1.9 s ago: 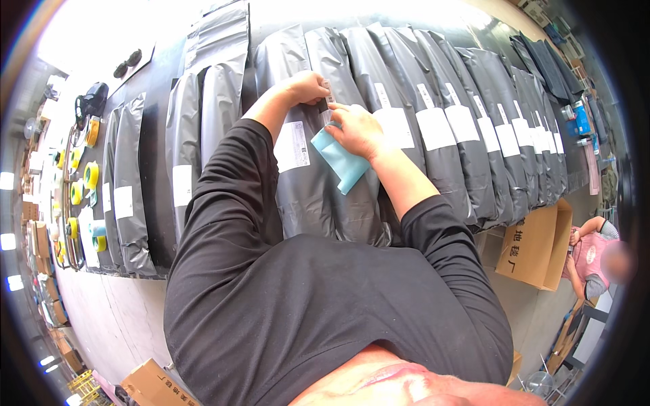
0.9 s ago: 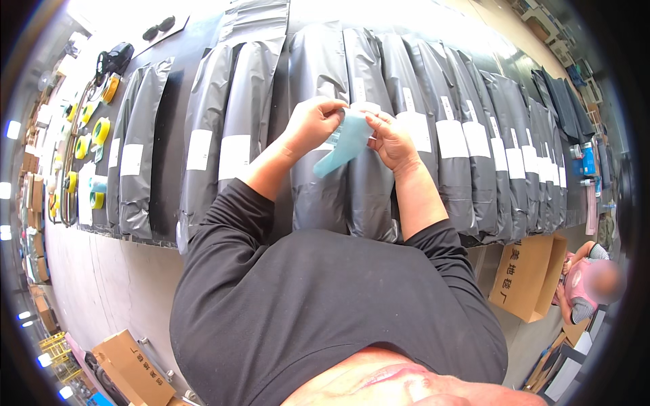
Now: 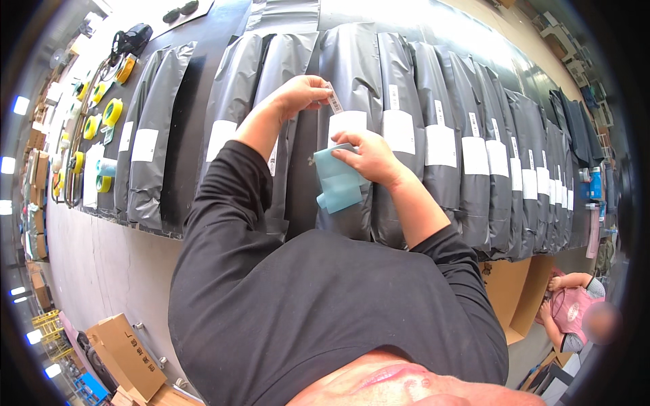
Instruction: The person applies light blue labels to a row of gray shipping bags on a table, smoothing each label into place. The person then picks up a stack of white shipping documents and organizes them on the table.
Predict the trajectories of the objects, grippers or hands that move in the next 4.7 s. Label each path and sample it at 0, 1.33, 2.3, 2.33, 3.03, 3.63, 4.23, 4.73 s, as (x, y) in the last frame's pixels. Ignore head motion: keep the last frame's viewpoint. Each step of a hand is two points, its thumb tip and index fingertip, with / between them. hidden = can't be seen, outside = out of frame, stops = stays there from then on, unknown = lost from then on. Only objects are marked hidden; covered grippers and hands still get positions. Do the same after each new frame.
light blue label backing strip: (339, 179) (365, 137) (274, 217) (266, 216) (210, 207) (250, 205) (248, 194) (248, 192)
small white barcode label: (333, 98) hidden hidden hidden (354, 98) stops
small white barcode label: hidden hidden hidden hidden (208, 177) (266, 116) stops
left hand: (333, 92)/(330, 94) (364, 83)/(367, 90) (250, 204)/(257, 188) (245, 203)/(252, 186) (205, 181)/(212, 175) (266, 107)/(266, 108) (275, 108)/(275, 107) (279, 104)/(276, 91)
right hand: (336, 153)/(340, 143) (404, 117)/(380, 109) (298, 179)/(273, 180) (289, 182)/(268, 179) (220, 178)/(220, 179) (253, 164)/(260, 153) (255, 151)/(264, 146) (257, 149)/(265, 141)

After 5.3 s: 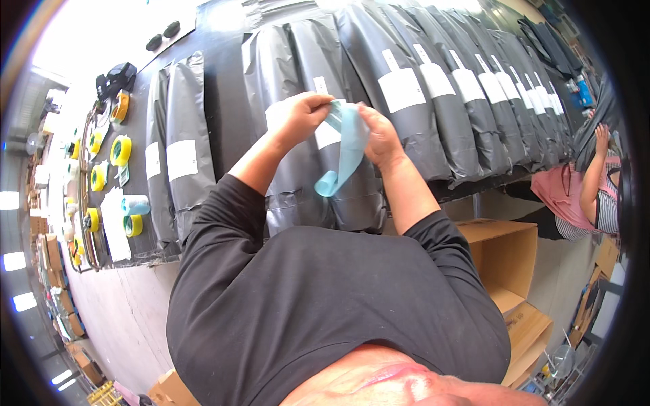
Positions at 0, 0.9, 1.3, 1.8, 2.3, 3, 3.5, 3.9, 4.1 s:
light blue label backing strip: (348, 147) (296, 181) (299, 166) (296, 169) (300, 162) (291, 161) (289, 158) (274, 165) (295, 162)
small white barcode label: hidden (309, 142) (299, 136) (290, 108) (274, 91) stops
left hand: (325, 108)/(326, 101) (296, 126)/(301, 119) (295, 122)/(300, 114) (273, 96)/(276, 92) (279, 83)/(281, 81) (281, 88)/(283, 87) (287, 96)/(284, 83) (269, 61)/(263, 57) (298, 89)/(305, 90)
right hand: (358, 108)/(343, 105) (307, 131)/(311, 129) (307, 120)/(312, 120) (290, 141)/(303, 140) (290, 136)/(293, 134) (275, 132)/(283, 124) (276, 126)/(285, 119) (273, 136)/(286, 128) (314, 143)/(316, 141)

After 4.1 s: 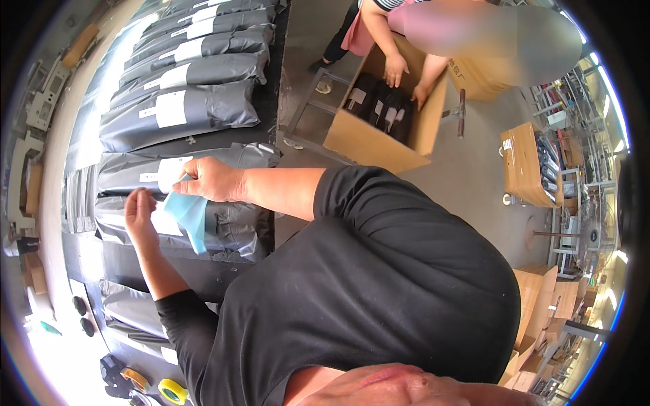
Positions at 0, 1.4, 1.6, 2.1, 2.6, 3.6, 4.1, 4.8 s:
light blue label backing strip: (189, 215) (225, 239) (241, 258) (234, 350) (228, 359) (213, 329) (213, 331) (203, 319)
small white barcode label: hidden hidden hidden (208, 378) (203, 381) (153, 320) (154, 325) (153, 332)
left hand: (140, 196)/(144, 192) (195, 263)/(191, 249) (209, 274)/(197, 264) (202, 363)/(189, 358) (205, 360)/(199, 355) (157, 313)/(156, 312) (160, 313)/(155, 312) (141, 315)/(130, 318)
right hand: (174, 192)/(177, 191) (198, 209)/(194, 218) (203, 238)/(193, 248) (207, 340)/(190, 337) (202, 350)/(206, 347) (182, 331)/(179, 325) (177, 331)/(176, 322) (165, 312)/(161, 306)

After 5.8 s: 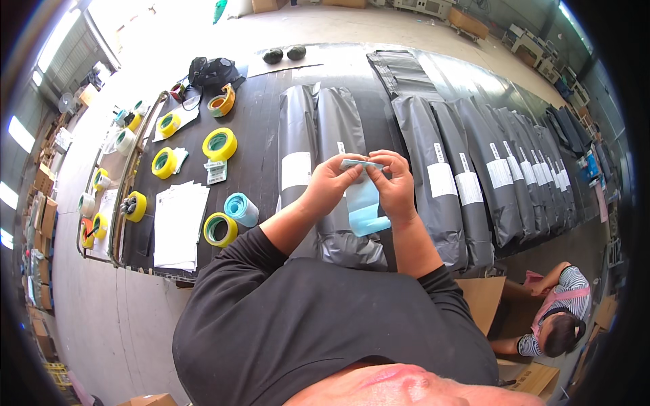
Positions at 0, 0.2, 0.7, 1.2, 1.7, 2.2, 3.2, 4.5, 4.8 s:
light blue label backing strip: (364, 199) (367, 212) (370, 212) (371, 210) (352, 191) (317, 198) (320, 199) (336, 163) (364, 185)
small white barcode label: hidden (351, 166) (351, 175) (351, 178) (296, 151) (294, 143) stops
left hand: (359, 169)/(363, 160) (356, 172)/(355, 153) (353, 183)/(351, 168) (348, 190)/(348, 184) (296, 153)/(298, 154) (295, 142)/(294, 144) (300, 152)/(293, 146) (306, 130)/(301, 123) (351, 199)/(356, 176)
right hand: (368, 169)/(375, 158) (370, 168)/(369, 168) (361, 174)/(359, 175) (351, 182)/(352, 184) (342, 177)/(343, 178) (301, 180)/(300, 173) (303, 170)/(300, 167) (333, 146)/(335, 144) (390, 145)/(383, 151)

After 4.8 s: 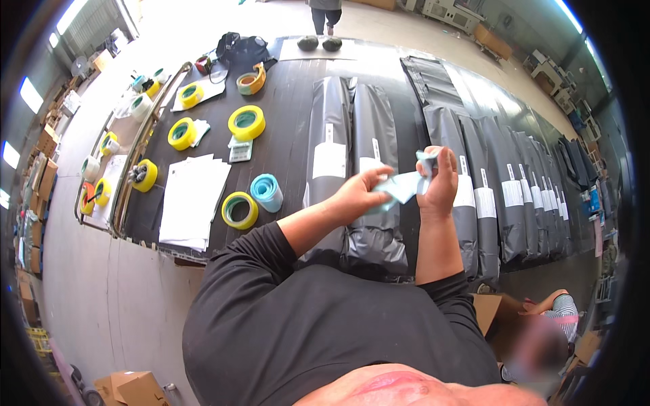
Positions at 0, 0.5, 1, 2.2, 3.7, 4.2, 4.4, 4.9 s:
light blue label backing strip: (404, 185) (362, 265) (254, 290) hidden hidden hidden hidden hidden
yellow tape roll: (240, 210) (240, 210) (240, 210) (240, 210) (240, 210) (244, 209) (221, 203) (178, 224)
left hand: (390, 197)/(394, 175) (365, 274)/(372, 267) (253, 293)/(258, 293) (148, 203)/(146, 198) (179, 231)/(173, 207) (182, 240)/(185, 218) (182, 239)/(187, 219) (162, 224)/(163, 212)
right hand: (437, 152)/(428, 156) (359, 270)/(364, 257) (298, 326)/(292, 296) (201, 223)/(212, 195) (203, 227)/(220, 203) (239, 227)/(246, 210) (222, 221)/(221, 212) (188, 230)/(188, 217)

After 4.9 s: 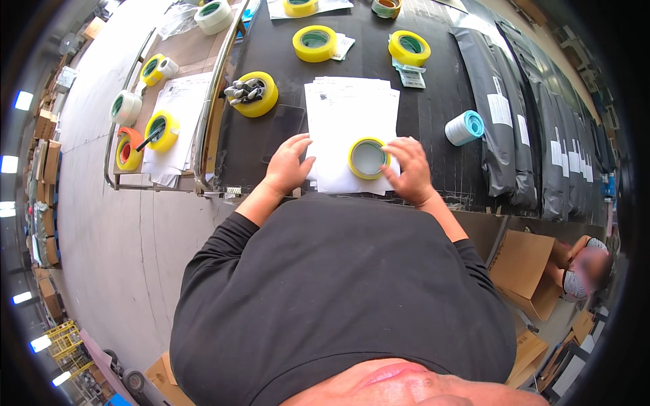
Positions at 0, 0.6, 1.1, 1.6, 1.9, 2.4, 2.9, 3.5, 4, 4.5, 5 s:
left hand: (313, 159)/(310, 142) (319, 129)/(310, 105) (330, 125)/(312, 95) (349, 141)/(361, 120) (343, 142)/(357, 125) (337, 139)/(351, 127) (333, 160)/(340, 140) (340, 156)/(341, 128) (335, 163)/(329, 136) (318, 145)/(325, 133) (319, 147)/(328, 132)
right hand: (384, 166)/(386, 149) (392, 137)/(401, 126) (387, 141)/(399, 127) (387, 144)/(398, 128) (389, 143)/(399, 127) (391, 143)/(401, 128) (390, 145)/(398, 132) (376, 122)/(404, 101) (384, 134)/(385, 127) (379, 119)/(386, 116) (376, 124)/(372, 119)

